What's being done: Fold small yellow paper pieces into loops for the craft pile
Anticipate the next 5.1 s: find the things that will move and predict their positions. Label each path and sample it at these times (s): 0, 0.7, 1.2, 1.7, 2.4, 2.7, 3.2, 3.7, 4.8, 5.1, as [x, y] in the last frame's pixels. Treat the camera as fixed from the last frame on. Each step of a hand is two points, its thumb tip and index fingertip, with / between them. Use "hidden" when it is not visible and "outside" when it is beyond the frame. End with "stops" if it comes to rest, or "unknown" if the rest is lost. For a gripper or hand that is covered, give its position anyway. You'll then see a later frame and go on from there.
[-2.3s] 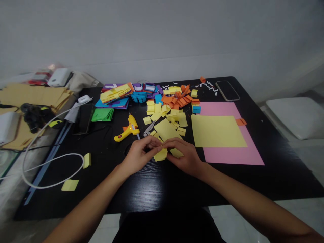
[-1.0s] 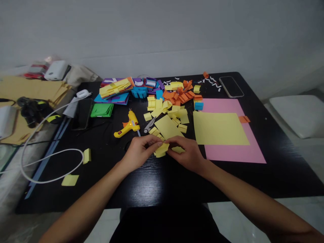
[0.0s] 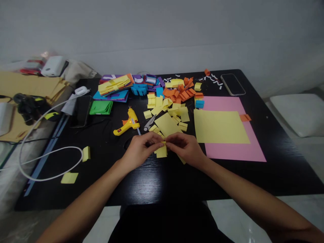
small yellow paper piece: [162, 150] [161, 149] [163, 150] [162, 155] [162, 153] [159, 150] [162, 141] [161, 137] [161, 140] [160, 140]
right hand: [165, 145]/[164, 142] [165, 146]/[165, 142] [165, 144]/[165, 143] [164, 149]/[165, 148] [165, 149]/[165, 149] [164, 146]/[163, 145] [167, 141]/[168, 137] [165, 141]/[166, 141] [165, 143]/[165, 145] [165, 142]/[166, 146]

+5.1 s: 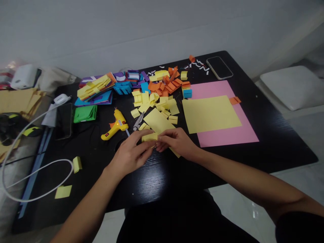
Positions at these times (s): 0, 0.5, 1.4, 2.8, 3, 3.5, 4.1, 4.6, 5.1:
small yellow paper piece: [150, 138] [150, 139] [150, 140] [154, 143] [152, 143] [154, 146] stops
right hand: [155, 139]/[157, 143] [153, 142]/[156, 143] [152, 142]/[156, 145] [155, 148]/[157, 141] [158, 146]/[157, 143] stops

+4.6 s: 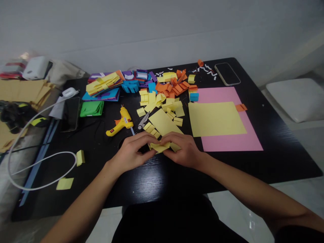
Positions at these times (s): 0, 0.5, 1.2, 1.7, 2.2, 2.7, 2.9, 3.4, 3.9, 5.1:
small yellow paper piece: [159, 147] [160, 147] [159, 140] [160, 145] stops
left hand: [156, 149]/[160, 145] [155, 149]/[159, 146] [157, 141]/[156, 144] [158, 141]/[158, 141] [157, 139]/[157, 138] [157, 138]/[156, 138] [156, 139]/[155, 138] [156, 140]/[155, 140] [156, 141]/[157, 140] [159, 140]/[156, 141]
right hand: [163, 148]/[161, 146] [163, 148]/[162, 147] [162, 140]/[160, 136] stops

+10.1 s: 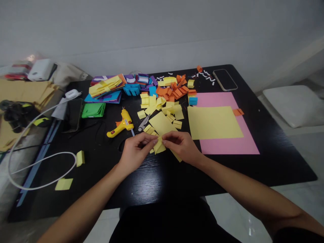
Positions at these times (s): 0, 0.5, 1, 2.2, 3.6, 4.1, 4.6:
small yellow paper piece: [159, 145] [159, 145] [159, 145] [157, 144] [160, 138] stops
right hand: [162, 142]/[161, 141] [161, 141]/[160, 141] [161, 142]/[160, 141] [165, 144]/[163, 143] [162, 139]/[162, 133] [163, 138]/[165, 136] [164, 137]/[166, 135]

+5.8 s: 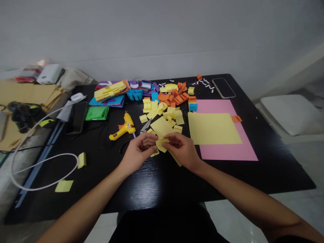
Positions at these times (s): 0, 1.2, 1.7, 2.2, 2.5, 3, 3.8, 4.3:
small yellow paper piece: [162, 144] [157, 147] [158, 147] [158, 146] [157, 147] [157, 147] [158, 154] [159, 157]
left hand: [159, 148]/[158, 140] [153, 146]/[157, 143] [154, 146]/[158, 146] [154, 145]/[155, 143] [154, 146]/[159, 144] [155, 147]/[157, 144] [156, 145]/[156, 146] [158, 150]/[157, 153]
right hand: [162, 144]/[163, 139] [165, 146]/[157, 139] [163, 147]/[156, 140] [161, 147]/[162, 139] [161, 146]/[159, 141] [161, 146]/[159, 140] [161, 149]/[159, 151] [162, 150]/[159, 152]

